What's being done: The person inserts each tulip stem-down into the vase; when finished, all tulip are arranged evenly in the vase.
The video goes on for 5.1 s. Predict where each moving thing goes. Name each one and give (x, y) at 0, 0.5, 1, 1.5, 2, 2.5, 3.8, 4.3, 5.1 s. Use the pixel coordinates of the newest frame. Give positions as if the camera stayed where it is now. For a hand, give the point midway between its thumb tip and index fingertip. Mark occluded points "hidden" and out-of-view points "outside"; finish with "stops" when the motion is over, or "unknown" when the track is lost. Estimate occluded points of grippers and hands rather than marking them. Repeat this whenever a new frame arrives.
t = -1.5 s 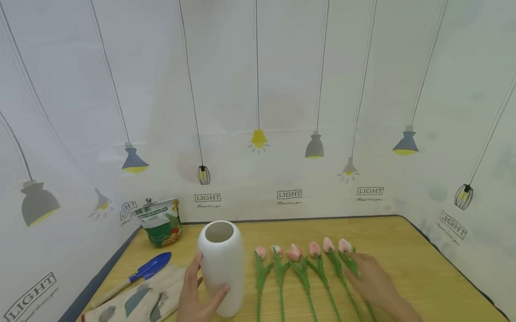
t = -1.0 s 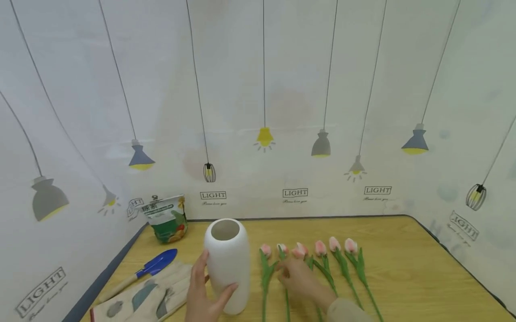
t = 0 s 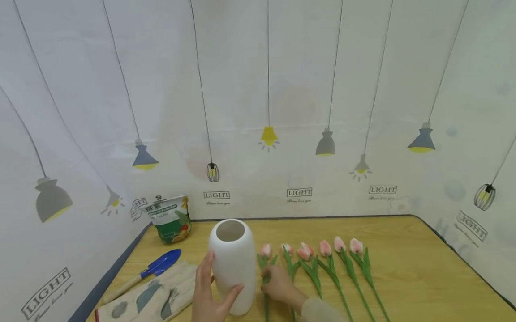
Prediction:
pink tulip: (266, 276) (265, 265) (267, 240) (268, 207) (281, 138) (263, 152) (231, 221) (224, 224) (224, 224)
pink tulip: (290, 265) (290, 265) (290, 265) (290, 265) (290, 265) (290, 265) (290, 265) (290, 265) (276, 273)
right hand: (263, 277) (266, 263) (266, 240) (265, 207) (277, 138) (261, 153) (237, 230) (277, 231) (280, 264)

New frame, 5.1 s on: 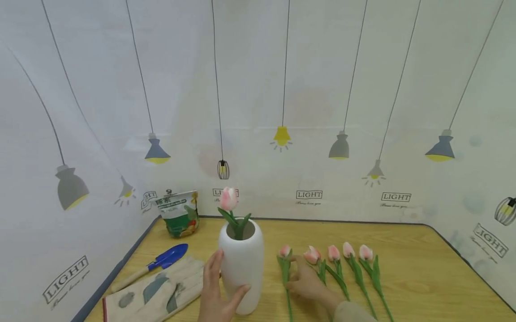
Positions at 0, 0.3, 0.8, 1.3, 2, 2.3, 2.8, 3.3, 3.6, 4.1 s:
pink tulip: (285, 276) (285, 274) (287, 275) (288, 261) (288, 195) (292, 157) (293, 144) (259, 205) (249, 216) (244, 220)
right hand: (287, 266) (282, 269) (284, 274) (285, 258) (285, 197) (289, 159) (288, 148) (255, 207) (250, 222) (250, 227)

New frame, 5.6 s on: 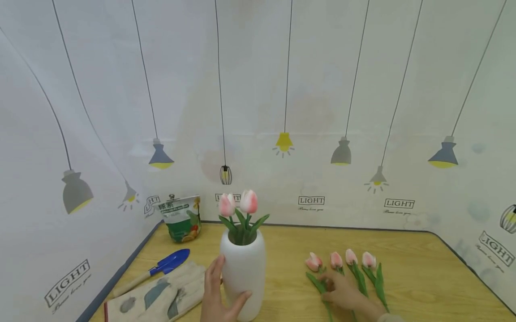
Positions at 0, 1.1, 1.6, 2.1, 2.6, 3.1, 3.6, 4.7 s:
pink tulip: (322, 286) (320, 261) (314, 218) (307, 153) (280, 157) (261, 200) (252, 219) (242, 231)
right hand: (317, 282) (316, 256) (310, 215) (304, 153) (277, 157) (259, 203) (252, 230) (315, 240)

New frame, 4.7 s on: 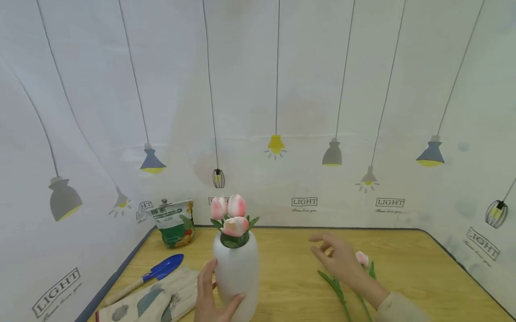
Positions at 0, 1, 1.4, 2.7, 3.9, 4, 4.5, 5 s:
pink tulip: (336, 286) (337, 285) (336, 284) (299, 158) (270, 167) (272, 161) (254, 209) (248, 226)
right hand: (307, 241) (329, 280) (329, 279) (298, 156) (270, 166) (270, 162) (253, 207) (245, 234)

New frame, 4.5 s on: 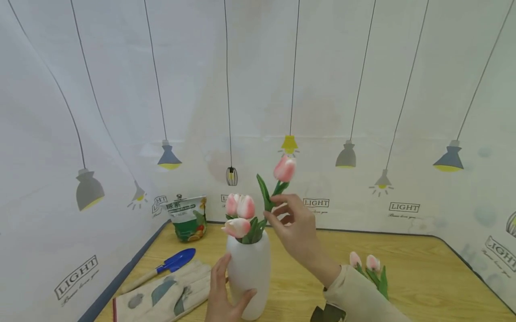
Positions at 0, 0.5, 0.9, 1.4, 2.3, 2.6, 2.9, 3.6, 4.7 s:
pink tulip: (269, 206) (262, 222) (259, 228) stops
pink tulip: (358, 267) (358, 267) (358, 267) (358, 267) (358, 267) (366, 274) (368, 276) (334, 226) (313, 149)
right hand: (268, 204) (259, 230) (259, 240) (309, 248) (362, 284) (357, 286) (359, 286) (324, 226) (304, 152)

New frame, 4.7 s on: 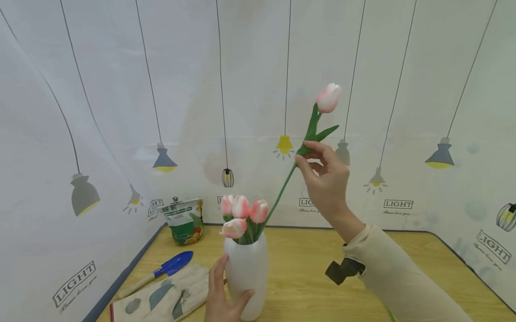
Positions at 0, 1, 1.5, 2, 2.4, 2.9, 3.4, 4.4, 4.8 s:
pink tulip: (306, 148) (293, 132) (290, 138) (271, 188) (259, 205) (254, 199) stops
pink tulip: (375, 271) (375, 271) (375, 271) (375, 271) (375, 271) (375, 271) (375, 271) (351, 251) (321, 150)
right hand: (298, 152) (287, 136) (284, 142) (266, 191) (258, 216) (272, 225) (351, 256) (347, 251) (319, 155)

